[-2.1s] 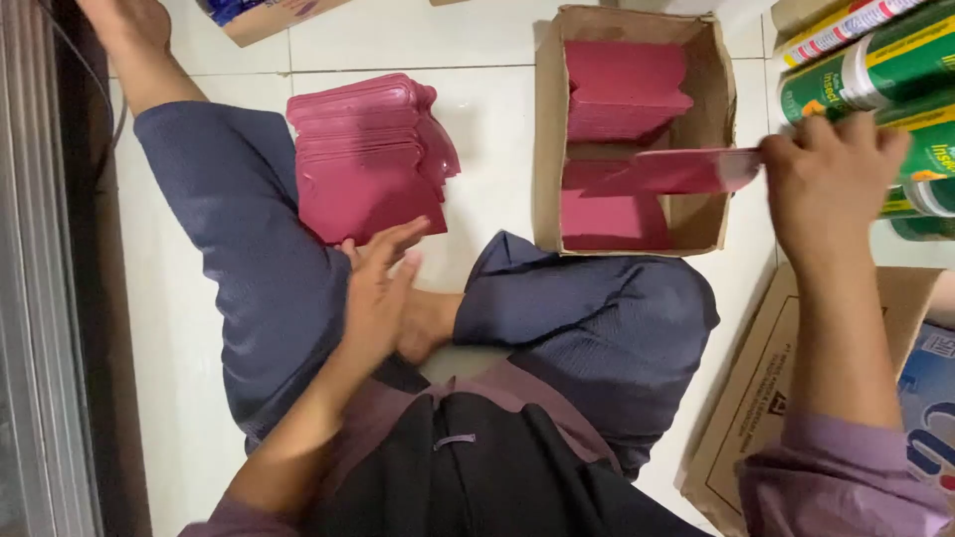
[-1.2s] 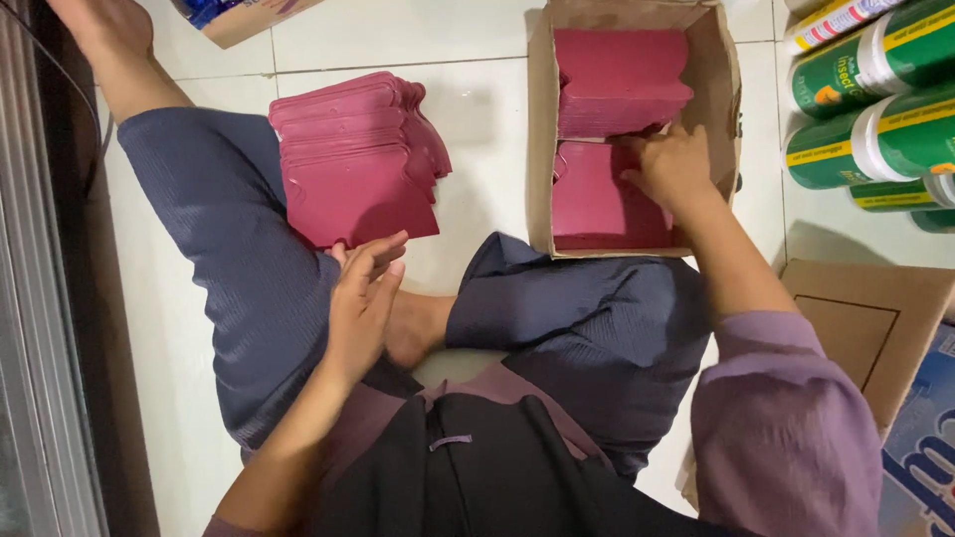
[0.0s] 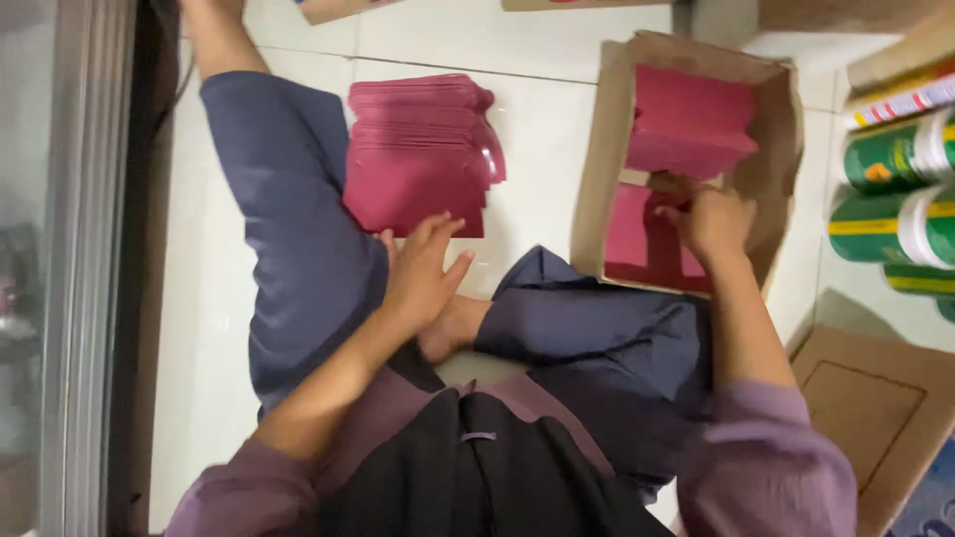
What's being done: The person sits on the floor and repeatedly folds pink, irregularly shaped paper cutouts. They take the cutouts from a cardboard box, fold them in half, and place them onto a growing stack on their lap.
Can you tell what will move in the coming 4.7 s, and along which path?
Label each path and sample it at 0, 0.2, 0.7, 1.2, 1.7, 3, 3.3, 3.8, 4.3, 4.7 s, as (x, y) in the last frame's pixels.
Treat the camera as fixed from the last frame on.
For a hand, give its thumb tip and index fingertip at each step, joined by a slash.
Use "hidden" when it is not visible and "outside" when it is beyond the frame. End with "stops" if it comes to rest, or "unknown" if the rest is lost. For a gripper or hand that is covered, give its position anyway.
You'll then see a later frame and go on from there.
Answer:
pink plastic sheet with wavy edges: (416, 191) (416, 191) (421, 187) (455, 195) (470, 227) (451, 255) (446, 248) (440, 227) (448, 188) (361, 169)
dark maroon cloth: (667, 227) (666, 227) (575, 254) (528, 189) (419, 238) (447, 188) (456, 204) (465, 230) (429, 260) (548, 253)
left hand: (471, 253)/(461, 222) (435, 224)/(416, 158) (419, 203)/(415, 142) (445, 175)/(424, 147) (445, 218)/(456, 214) (395, 210)/(437, 216) (386, 190)/(446, 211) (365, 190)/(444, 194) (386, 188)/(383, 224) (325, 194)/(330, 171)
right hand: (665, 209)/(679, 193) (650, 196)/(666, 178) (563, 236)/(575, 212) (528, 197)/(547, 158) (413, 277)/(398, 242) (437, 225)/(430, 186) (449, 247)/(444, 213) (448, 264)/(452, 232) (427, 309)/(420, 275) (554, 244)/(555, 226)

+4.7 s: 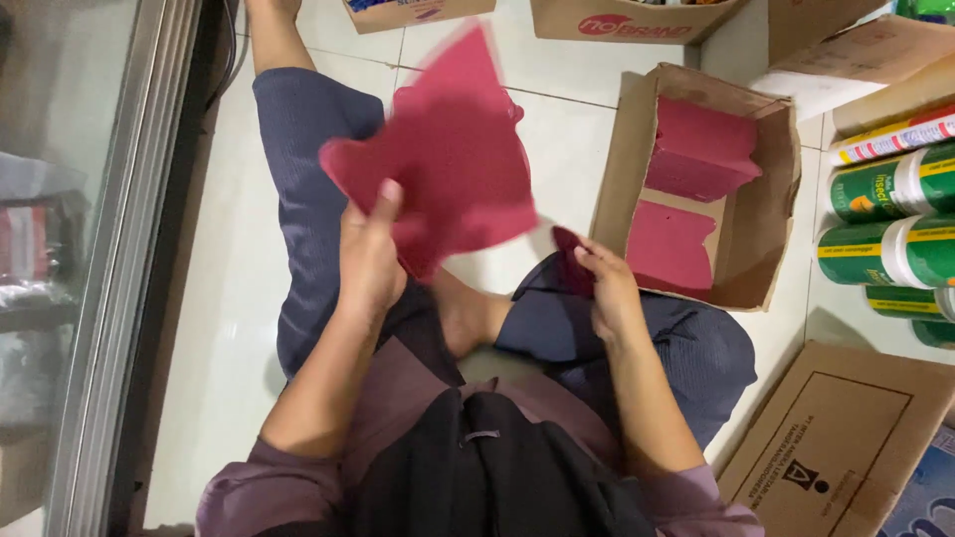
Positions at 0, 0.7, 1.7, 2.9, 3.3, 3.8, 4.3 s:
pink plastic sheet with wavy edges: (440, 157) (514, 263) (508, 254) (512, 228) (506, 200) (489, 180) (463, 167)
dark maroon cloth: (571, 260) (593, 292) (584, 181) (481, 239) (468, 263) (466, 271) (524, 286)
left hand: (395, 180)/(396, 161) (450, 232)/(461, 225) (451, 227)/(420, 225) (449, 216)/(419, 229) (440, 201)/(415, 227) (413, 195)/(454, 200) (452, 214)/(425, 217)
right hand: (579, 250)/(578, 234) (578, 266)/(576, 267) (592, 197)/(590, 166) (478, 272)/(482, 239) (456, 302)/(455, 269) (455, 308)/(453, 280) (506, 288)/(520, 259)

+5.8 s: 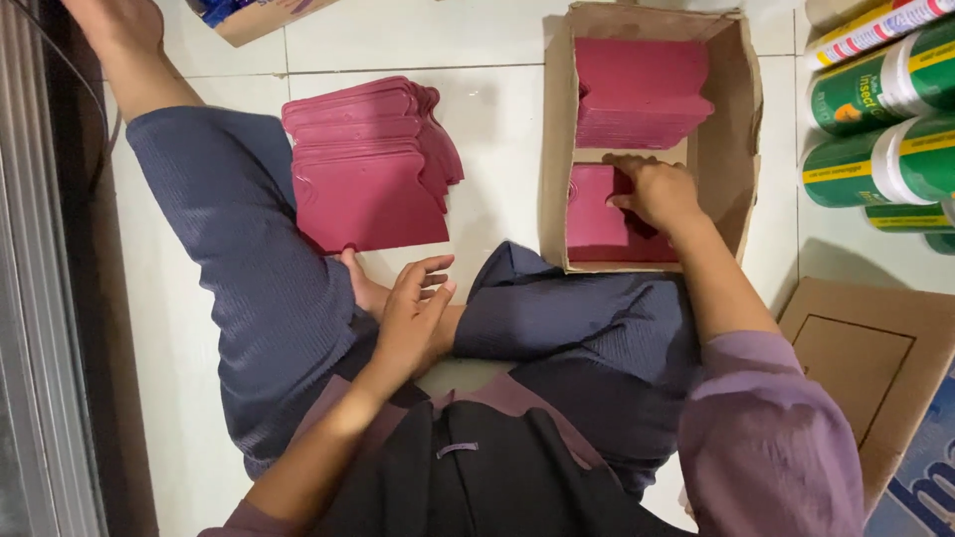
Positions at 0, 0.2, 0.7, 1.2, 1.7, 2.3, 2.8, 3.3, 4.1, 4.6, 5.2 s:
pink plastic sheet with wavy edges: (370, 201) (370, 201) (370, 201) (370, 201) (388, 200) (374, 256) (420, 259) (420, 249) (408, 224) (406, 224) (353, 222)
dark maroon cloth: (633, 213) (630, 214) (628, 209) (568, 244) (513, 256) (376, 197) (394, 190) (352, 261) (356, 289) (390, 305) (458, 255)
left hand: (451, 284)/(452, 255) (455, 285)/(457, 258) (453, 271)/(445, 245) (389, 229)/(371, 157) (375, 200)/(363, 167) (284, 240)/(339, 231) (336, 258)/(344, 254) (323, 263)/(319, 261) (323, 253)/(390, 228) (315, 235)/(320, 257) (276, 236)/(340, 216)
right hand: (618, 203)/(610, 163) (612, 199)/(609, 162) (612, 200)/(612, 162) (646, 220)/(562, 207) (536, 239)/(505, 236) (379, 266)/(366, 207) (401, 245)/(376, 197) (359, 319)/(337, 290) (364, 346)/(339, 312) (383, 351)/(370, 321) (460, 296)/(445, 266)

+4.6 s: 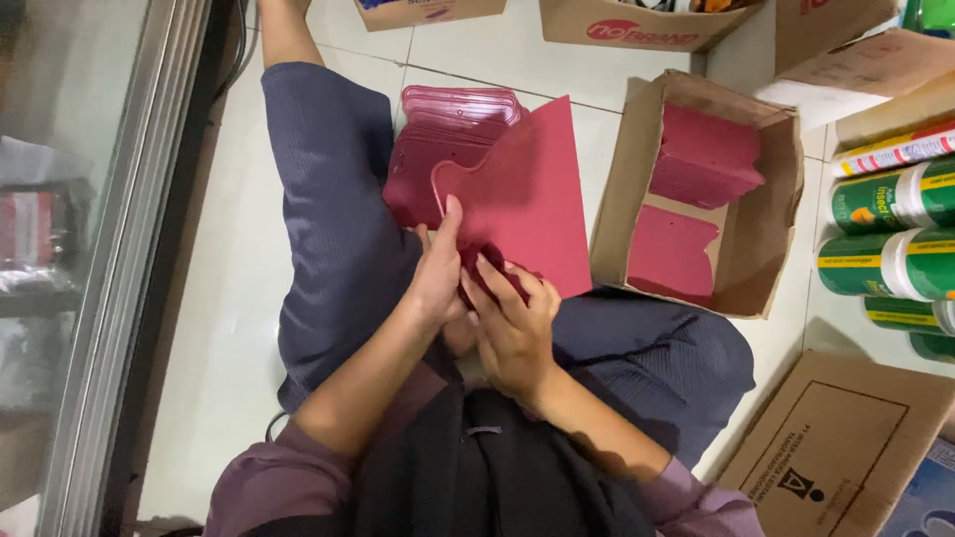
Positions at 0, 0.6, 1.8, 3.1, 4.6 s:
pink plastic sheet with wavy edges: (512, 203) (477, 187) (528, 242) (536, 233) (452, 164)
dark maroon cloth: (486, 267) (546, 241) (557, 253) (482, 236) (552, 266)
left hand: (460, 183)/(418, 217) (421, 178)/(468, 179) (495, 234)/(438, 225) (456, 219)/(419, 220) (447, 209)/(426, 192)
right hand: (469, 307)/(465, 277) (538, 278)/(533, 249) (565, 263)/(567, 246) (472, 283)/(464, 252) (547, 272)/(553, 254)

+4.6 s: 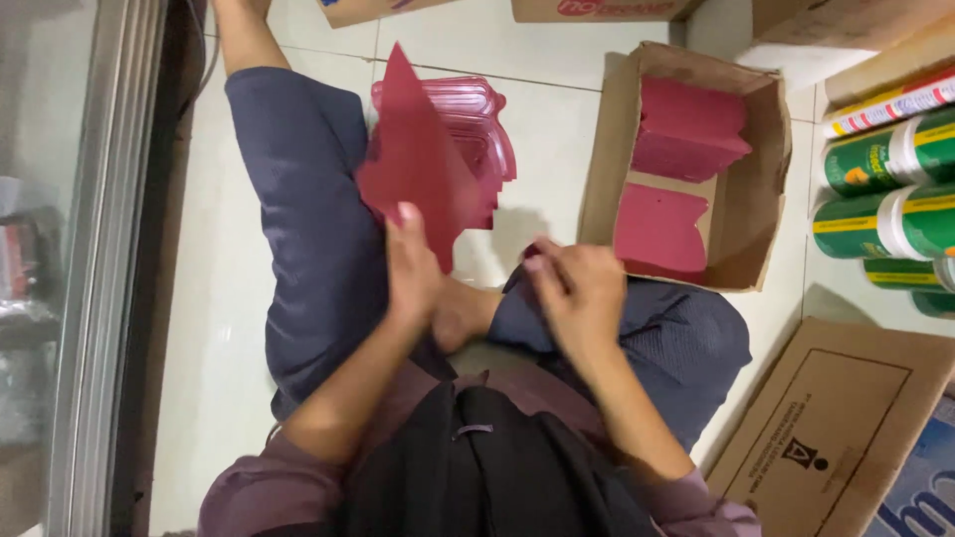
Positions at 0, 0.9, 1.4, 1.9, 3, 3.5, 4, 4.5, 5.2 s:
pink plastic sheet with wavy edges: (421, 161) (697, 214) (679, 206) (672, 215) (647, 240) stops
pink plastic sheet with wavy edges: (475, 194) (475, 194) (475, 194) (475, 194) (442, 187) (481, 181) (492, 216) (436, 242) (481, 241)
dark maroon cloth: (534, 257) (750, 207) (681, 214) (668, 226) (672, 262) (525, 212) (467, 199) (618, 154) (445, 196)
left hand: (422, 207)/(401, 191) (432, 195)/(412, 128) (429, 196)/(411, 136) (426, 196)/(409, 135) (425, 191)/(416, 154) (478, 175)/(484, 174) (478, 202)/(438, 202) (415, 229)/(397, 230) (449, 227)/(437, 213)
right hand: (529, 263)/(534, 244) (749, 212)/(767, 213) (668, 227)/(687, 192) (654, 232)/(659, 186) (677, 231)/(700, 207) (536, 215)/(559, 184) (466, 248)/(446, 213) (630, 156)/(627, 124) (456, 250)/(430, 223)

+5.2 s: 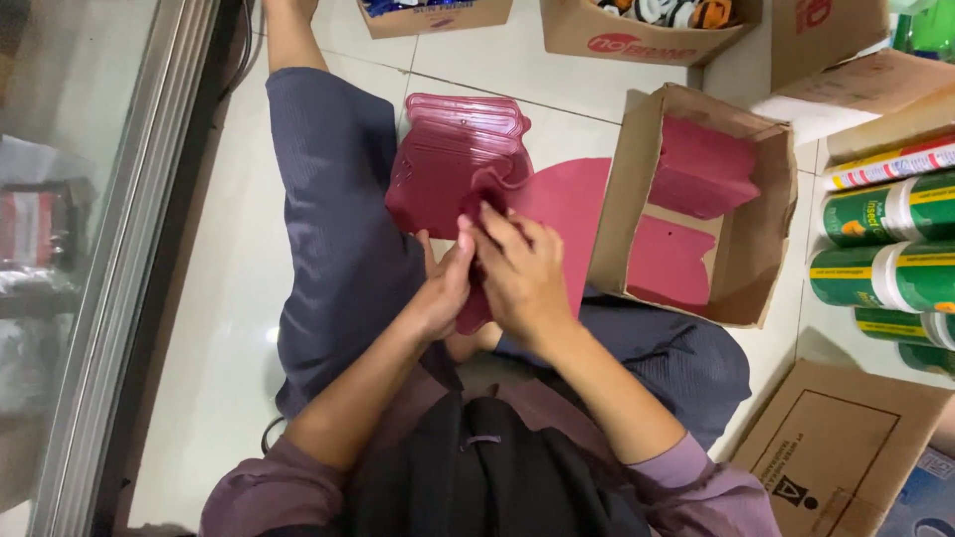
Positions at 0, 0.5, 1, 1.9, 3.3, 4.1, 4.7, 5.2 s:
pink plastic sheet with wavy edges: (537, 245) (529, 241) (524, 211) (471, 178) (530, 226) (535, 252) (519, 229) (505, 201)
dark maroon cloth: (482, 204) (637, 192) (514, 199) (540, 229) (488, 235) (491, 206) (576, 206) (559, 229)
left hand: (484, 233)/(466, 220) (476, 218)/(443, 218) (465, 211)/(494, 212) (431, 186)/(450, 180) (475, 225)/(436, 221) (475, 227)/(429, 228) (468, 212)/(444, 210) (466, 169)/(454, 196)
right hand: (487, 256)/(465, 228) (648, 193)/(656, 154) (503, 245)/(502, 202) (532, 261)/(528, 228) (489, 268)/(482, 238) (488, 244)/(475, 209) (570, 227)/(578, 188) (556, 248)/(564, 213)

